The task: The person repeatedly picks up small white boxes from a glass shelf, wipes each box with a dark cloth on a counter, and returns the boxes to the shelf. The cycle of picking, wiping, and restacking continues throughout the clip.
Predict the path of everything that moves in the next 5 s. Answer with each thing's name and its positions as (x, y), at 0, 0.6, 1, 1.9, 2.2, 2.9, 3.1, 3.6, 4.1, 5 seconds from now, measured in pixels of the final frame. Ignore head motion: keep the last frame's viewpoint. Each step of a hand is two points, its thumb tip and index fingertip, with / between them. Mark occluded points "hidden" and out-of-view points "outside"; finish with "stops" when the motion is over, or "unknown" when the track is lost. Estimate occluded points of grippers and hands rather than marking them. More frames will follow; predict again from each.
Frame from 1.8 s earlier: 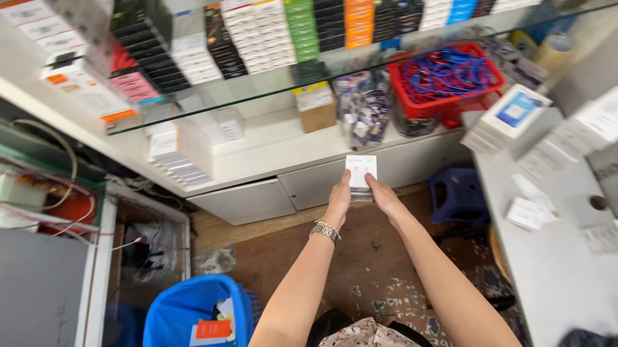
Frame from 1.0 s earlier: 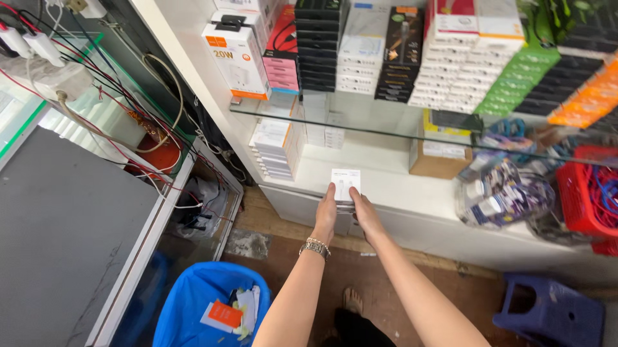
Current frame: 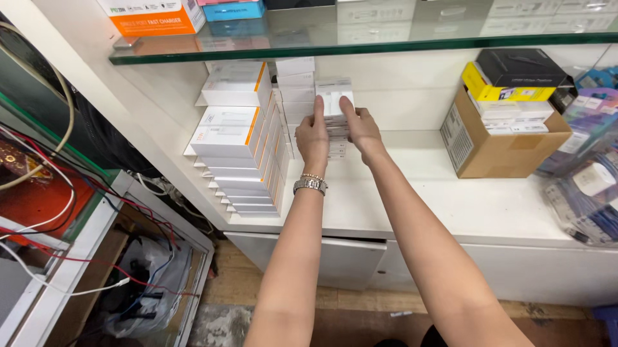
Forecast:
left hand: (320, 99)/(324, 119) (331, 152)/(314, 125) (335, 160)/(330, 131) (335, 157)/(325, 129) (323, 159)/(325, 153) (481, 215)/(470, 195) (557, 227)/(537, 203) outside outside unknown
right hand: (343, 101)/(351, 114) (338, 99)/(355, 112) (334, 138)/(331, 130) (325, 113)/(315, 99) (341, 136)/(332, 137) (502, 200)/(481, 197) (579, 215)/(551, 210) outside outside unknown

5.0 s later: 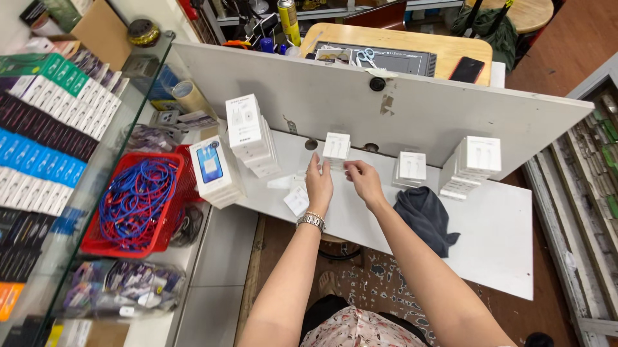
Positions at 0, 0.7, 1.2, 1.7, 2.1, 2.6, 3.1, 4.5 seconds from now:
stack of small white cable boxes: (336, 149) (335, 141) (333, 137) (289, 169) (231, 248) outside outside outside
left hand: (326, 162)/(316, 153) (324, 141)/(326, 147) (321, 140)/(327, 144) (279, 176)/(286, 174) (228, 253)/(229, 245) outside outside outside
right hand: (351, 167)/(345, 165) (342, 146)/(353, 154) (339, 143)/(341, 146) (299, 169)/(297, 169) (240, 237)/(239, 239) outside/(176, 346) outside outside

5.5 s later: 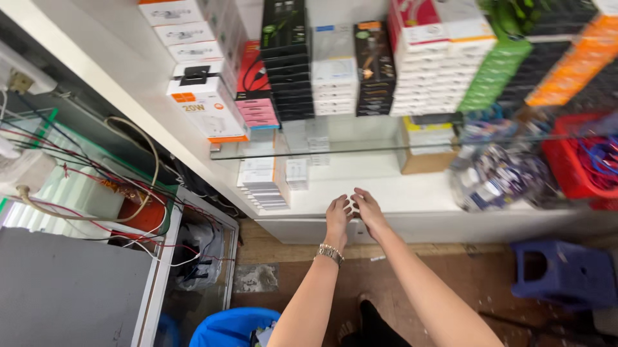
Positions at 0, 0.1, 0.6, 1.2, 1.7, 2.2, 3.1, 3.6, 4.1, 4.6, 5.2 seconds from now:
left hand: (342, 199)/(347, 196) (358, 197)/(363, 195) (456, 207)/(460, 204) outside outside outside outside outside outside outside outside
right hand: (356, 196)/(354, 190) (370, 197)/(367, 191) (479, 214)/(474, 205) outside outside outside outside outside outside outside outside

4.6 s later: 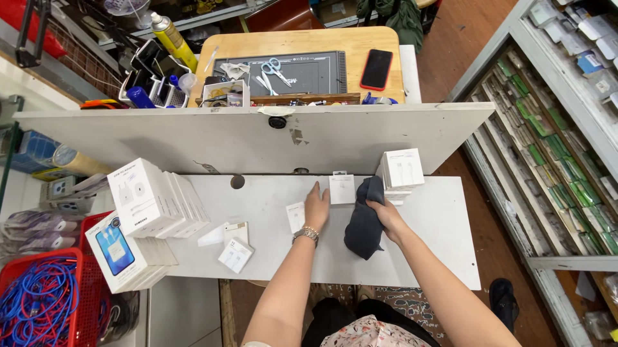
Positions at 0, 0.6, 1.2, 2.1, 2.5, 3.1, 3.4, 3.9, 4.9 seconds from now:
bunch of small white cable boxes: (296, 216) hidden hidden (306, 212) (303, 212) (317, 210) (314, 214) (313, 228) (270, 222)
dark grey cloth: (365, 220) (359, 205) (339, 204) (380, 231) (380, 231) (343, 209) (349, 212) (350, 211) (359, 216)
small white cable box: (342, 189) (331, 182) (322, 215) hidden hidden hidden hidden hidden hidden
small white cable box: hidden hidden hidden (337, 187) (321, 189) hidden hidden hidden hidden
left hand: (325, 190)/(316, 182) (325, 191)/(320, 180) (322, 209)/(316, 203) (296, 201)/(291, 202) (305, 186)/(309, 185) (311, 202)/(307, 200) (311, 215)/(304, 207) (309, 232)/(298, 221) (257, 225)/(251, 221)
right hand: (367, 201)/(368, 196) (365, 191)/(362, 184) (333, 200)/(339, 182) (324, 205)/(342, 173) (319, 206)/(334, 166) (337, 210)/(345, 188) (341, 191)/(348, 175) (341, 201)/(346, 181) (296, 237)/(304, 201)

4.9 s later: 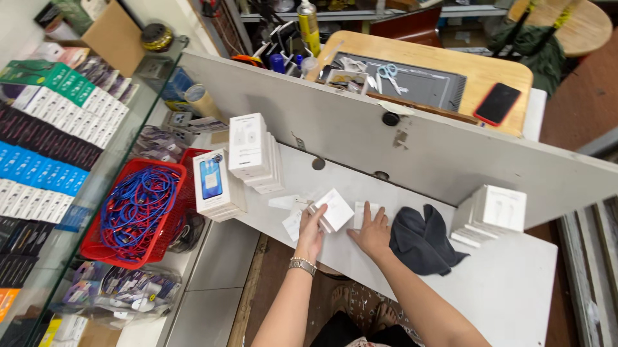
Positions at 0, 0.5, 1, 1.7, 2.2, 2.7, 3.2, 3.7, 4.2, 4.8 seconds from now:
bunch of small white cable boxes: (333, 210) (335, 205) (335, 208) (347, 218) (276, 269) outside outside outside outside outside
small white cable box: (364, 214) (361, 216) (367, 224) (348, 211) (280, 258) outside outside outside outside outside
left hand: (324, 206)/(317, 203) (325, 198)/(319, 198) (326, 201)/(318, 200) (324, 213)/(328, 208) (266, 253)/(263, 250) outside outside outside outside outside
right hand: (350, 235)/(369, 205) (353, 228)/(370, 209) (364, 245)/(364, 216) (358, 204)/(361, 185) (281, 258)/(276, 245) outside outside outside outside outside

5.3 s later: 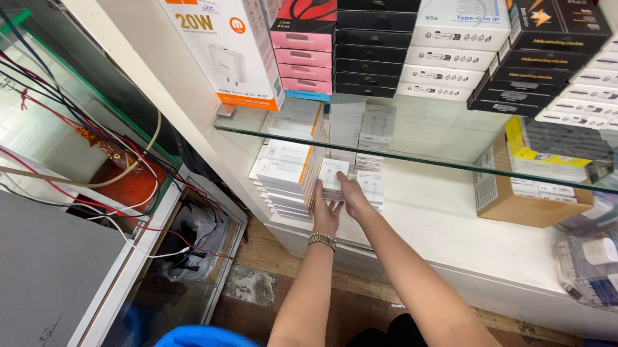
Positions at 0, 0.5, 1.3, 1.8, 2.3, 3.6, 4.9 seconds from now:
stack of small white cable boxes: (334, 177) (335, 178) (365, 163) (371, 175) (365, 174) (318, 158) (355, 213)
bunch of small white cable boxes: (370, 189) (370, 189) (370, 189) (372, 199) (363, 198) (317, 179) (363, 239)
left hand: (319, 181)/(321, 182) (324, 181)/(328, 183) (357, 175)/(361, 190) (347, 175)/(346, 179) (331, 186)/(344, 197) (300, 174)/(312, 161) (540, 251)/(534, 240)
right hand: (339, 171)/(339, 179) (338, 176)/(333, 183) (367, 166)/(367, 173) (389, 166)/(382, 183) (383, 179)/(372, 189) (341, 155)/(324, 163) (591, 253)/(562, 239)

